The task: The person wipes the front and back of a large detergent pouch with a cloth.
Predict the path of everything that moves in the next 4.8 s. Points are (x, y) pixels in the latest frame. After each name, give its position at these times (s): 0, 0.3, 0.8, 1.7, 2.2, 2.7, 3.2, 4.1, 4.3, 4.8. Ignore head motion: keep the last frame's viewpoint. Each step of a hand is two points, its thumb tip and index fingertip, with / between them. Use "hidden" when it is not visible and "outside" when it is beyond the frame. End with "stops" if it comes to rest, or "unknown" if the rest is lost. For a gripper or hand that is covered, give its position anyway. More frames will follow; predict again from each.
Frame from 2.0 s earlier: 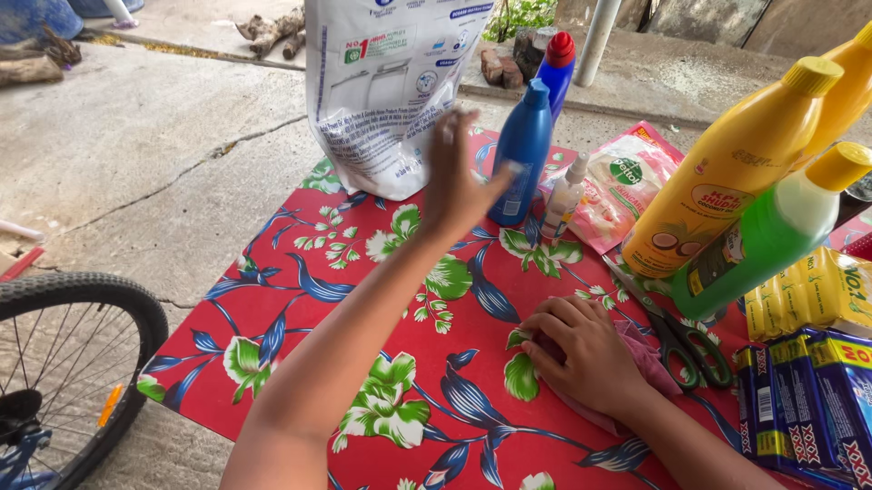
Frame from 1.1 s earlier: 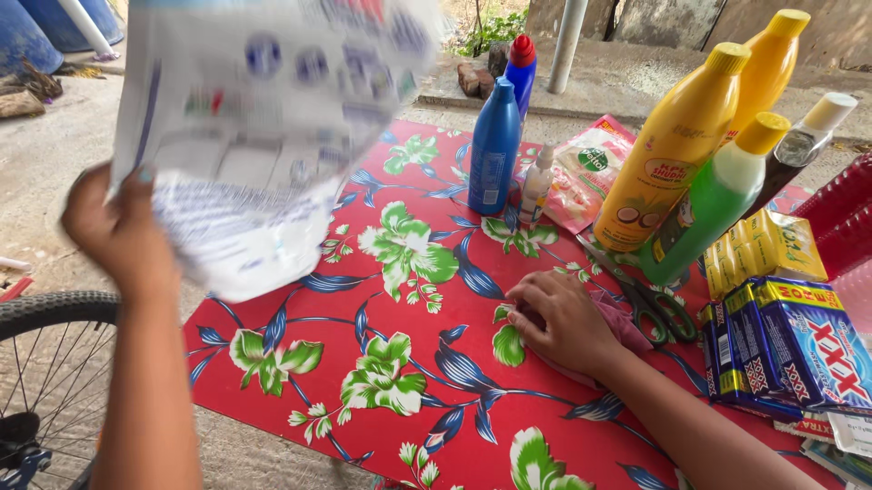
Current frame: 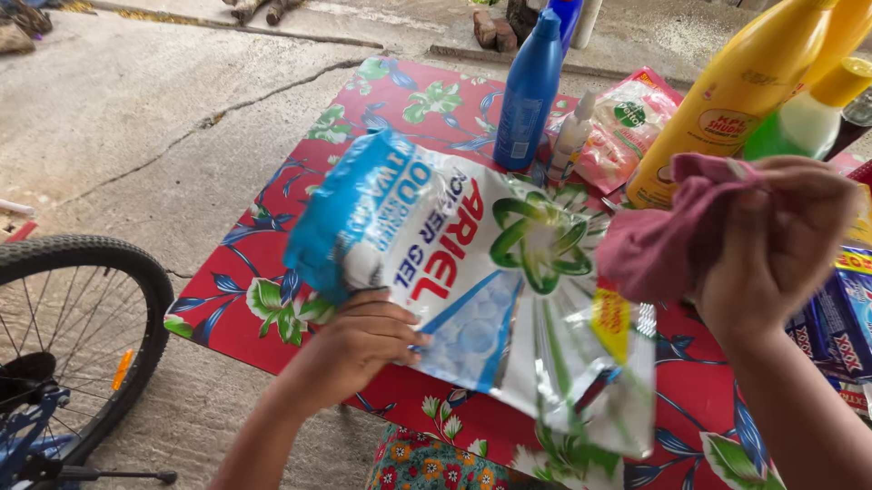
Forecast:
Ariel detergent pouch: (470, 265) (467, 251) (467, 240) (472, 235) (469, 255) (470, 229) (472, 246) (467, 242) (466, 247) (456, 243)
pink cloth: (668, 238) (539, 326) (526, 326) (519, 283) (399, 187) (327, 240) (405, 193) (457, 300) (564, 240) (473, 313)
left hand: (404, 357)/(415, 357) (415, 373)/(425, 363) (320, 257)/(317, 243) (341, 285)/(337, 242) (336, 286)/(333, 246) (328, 290)/(329, 269) (324, 289)/(326, 266) (316, 289)/(315, 264) (319, 290)/(318, 267) (313, 282)/(312, 260)
right hand: (738, 194)/(749, 190) (530, 286)/(522, 263) (518, 303)/(503, 277) (511, 289)/(512, 241) (393, 211)/(376, 163) (347, 267)/(312, 228) (402, 188)/(396, 137) (476, 339)/(447, 283) (543, 240)/(552, 205) (471, 331)/(448, 277)

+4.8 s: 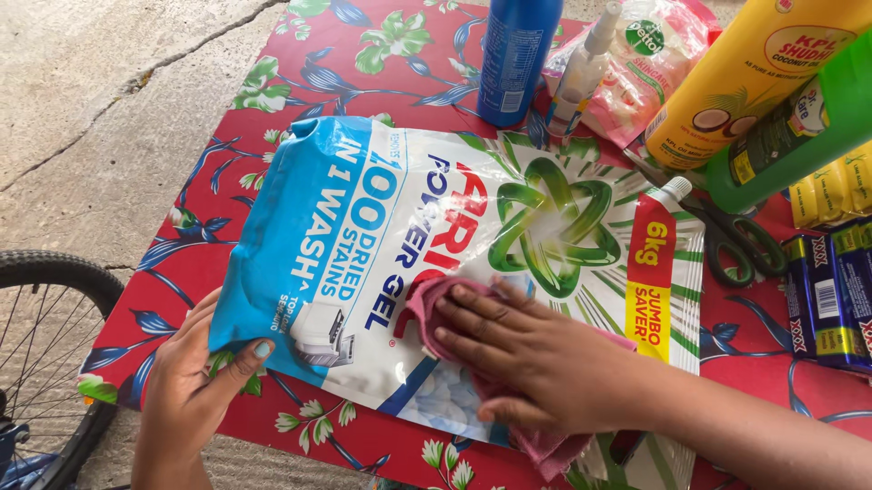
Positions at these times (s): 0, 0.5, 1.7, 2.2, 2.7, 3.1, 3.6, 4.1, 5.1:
Ariel detergent pouch: (456, 265) (449, 283) (439, 276) (437, 276) (437, 278) (436, 279) (438, 281) (434, 288) hidden
pink cloth: (490, 361) (537, 291) (510, 334) (532, 290) (569, 235) (526, 305) (554, 256) (591, 351) (842, 335)
left hand: (266, 344)/(261, 310) (255, 341)/(251, 295) (509, 448)/(498, 387) (499, 459)/(497, 382) (502, 462)/(497, 383) (498, 464)/(496, 388) (498, 468)/(496, 392) (485, 468)/(508, 413) unknown
right hand: (490, 385)/(451, 314) (513, 318)/(492, 246) (503, 342)/(467, 293) (508, 303)/(491, 238) (545, 248)/(532, 193) (512, 309)/(482, 260) (528, 268)/(511, 217) (594, 294)/(557, 262) (861, 319)/(848, 303)

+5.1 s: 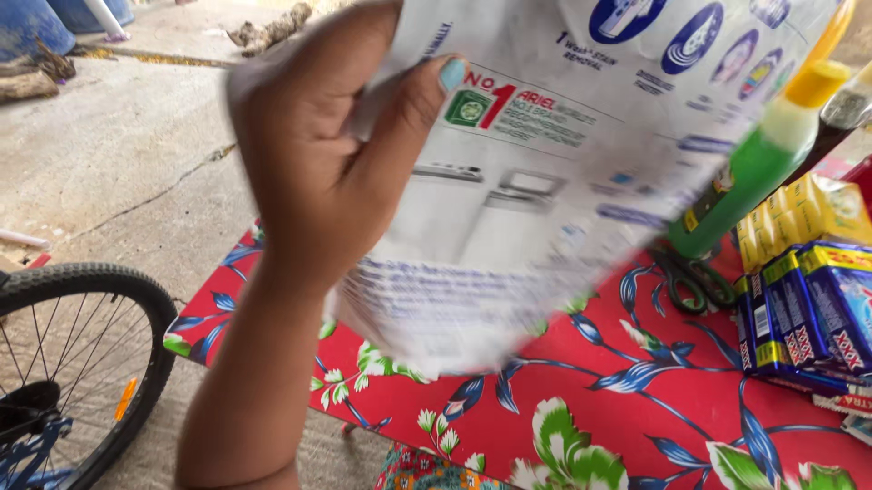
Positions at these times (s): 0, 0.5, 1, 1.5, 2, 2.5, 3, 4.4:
Ariel detergent pouch: (559, 136) (657, 135) (595, 89) (594, 96) (614, 98) (593, 105) (576, 107) (559, 89)
pink cloth: (775, 352) (871, 364) (855, 332) (706, 198) (418, 212) (527, 87) (552, 262) (623, 212)
left hand: (439, 69)/(427, 52) (498, 81)/(495, 78) (433, 84)/(437, 60) (429, 161)/(448, 123) (389, 141)/(455, 138) (383, 172)/(451, 156) (382, 161)/(458, 145) (384, 155)/(454, 135)
right hand: (813, 353)/(805, 341) (814, 355)/(808, 341) (847, 222)/(845, 195) (651, 226)/(633, 195) (424, 235)/(414, 187) (501, 127)/(557, 43) (532, 298)/(534, 258) (587, 238)/(608, 197)

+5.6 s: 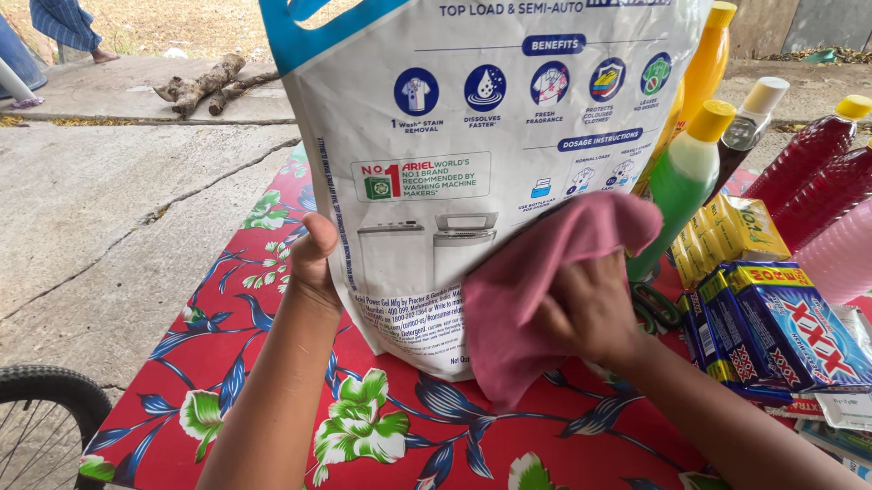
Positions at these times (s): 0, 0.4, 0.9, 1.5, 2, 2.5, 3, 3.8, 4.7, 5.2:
Ariel detergent pouch: (484, 143) (490, 145) (479, 147) (478, 134) (469, 142) (500, 138) (496, 145) (504, 152) (481, 154) (481, 154)
pink cloth: (545, 279) (584, 302) (572, 321) (597, 298) (491, 311) (530, 240) (438, 199) (378, 197) (487, 293) (447, 241)
left hand: (309, 220)/(384, 185) (314, 219)/(384, 190) (523, 279)/(525, 223) (550, 300)/(559, 277) (454, 235)/(446, 240) (543, 291)/(548, 240) (512, 249)/(483, 186) (387, 183)/(335, 117) (512, 349)/(518, 316) (421, 288)/(431, 277)
right hand: (539, 303)/(549, 263) (592, 272)/(601, 245) (569, 287)/(572, 249) (604, 253)/(622, 202) (596, 244)/(581, 221) (598, 259)/(570, 251) (609, 253)/(546, 238) (597, 250)/(538, 244) (486, 370)/(481, 333) (441, 296)/(456, 212)

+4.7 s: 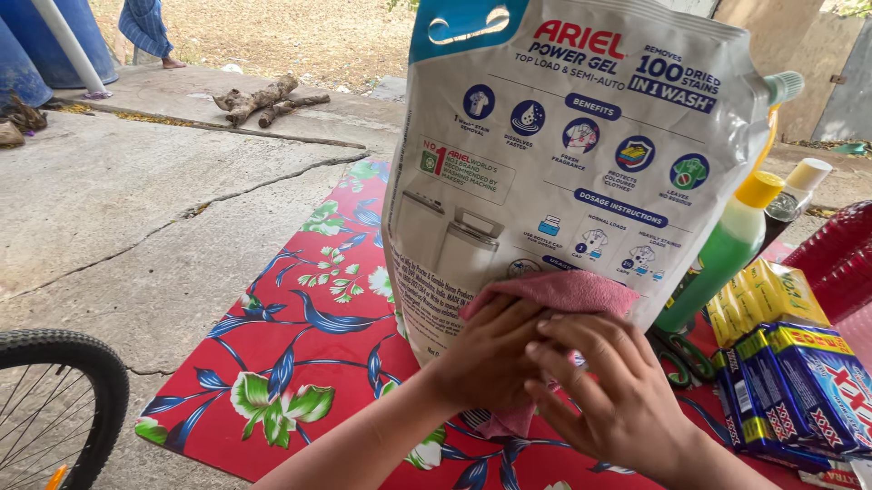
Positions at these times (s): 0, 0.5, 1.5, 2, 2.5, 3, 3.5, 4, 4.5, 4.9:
Ariel detergent pouch: (559, 184) (559, 184) (554, 175) (559, 189) (561, 189) (567, 182) (531, 174) (533, 173) (549, 174) (559, 175)
pink cloth: (538, 313) (518, 258) (514, 238) (444, 261) (435, 263) (456, 197) (459, 321) (531, 288) (476, 375) (506, 322)
left hand: (558, 370)/(567, 339) (489, 298)/(499, 289) (417, 242)/(419, 211) (371, 227)/(376, 200) (386, 239)/(382, 202) (384, 248)/(383, 207) (390, 232)/(369, 196) stops
right hand: (537, 385)/(540, 348) (504, 309)/(530, 233) (488, 277)/(511, 213) (413, 288)/(451, 212) (425, 269)/(444, 196) (421, 223)/(425, 149) (463, 340)/(436, 291) (533, 322)/(531, 249) (465, 404)/(450, 370) (508, 342)/(490, 299)

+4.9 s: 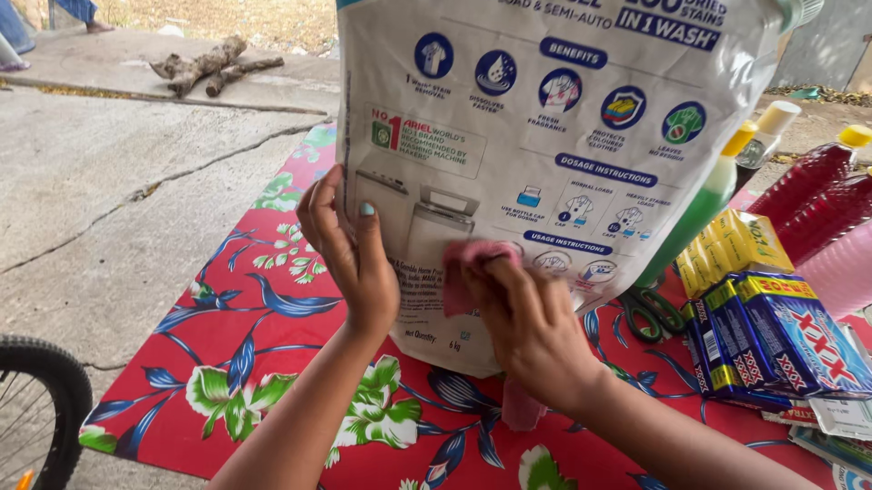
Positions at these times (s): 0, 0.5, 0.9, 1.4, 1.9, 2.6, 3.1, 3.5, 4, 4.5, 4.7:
pink cloth: (490, 299) (453, 365) (453, 283) (437, 361) (513, 318) (582, 306) (530, 352) (537, 335) (542, 361) stops
right hand: (494, 320)/(473, 277) (453, 391)/(418, 351) (473, 309)/(454, 262) (433, 393)/(410, 361) (516, 311)/(501, 283) (591, 315)/(578, 292) (520, 375)/(512, 348) (536, 360)/(534, 332) (509, 408)/(501, 358) (512, 397)/(497, 364) (515, 396)/(497, 367)

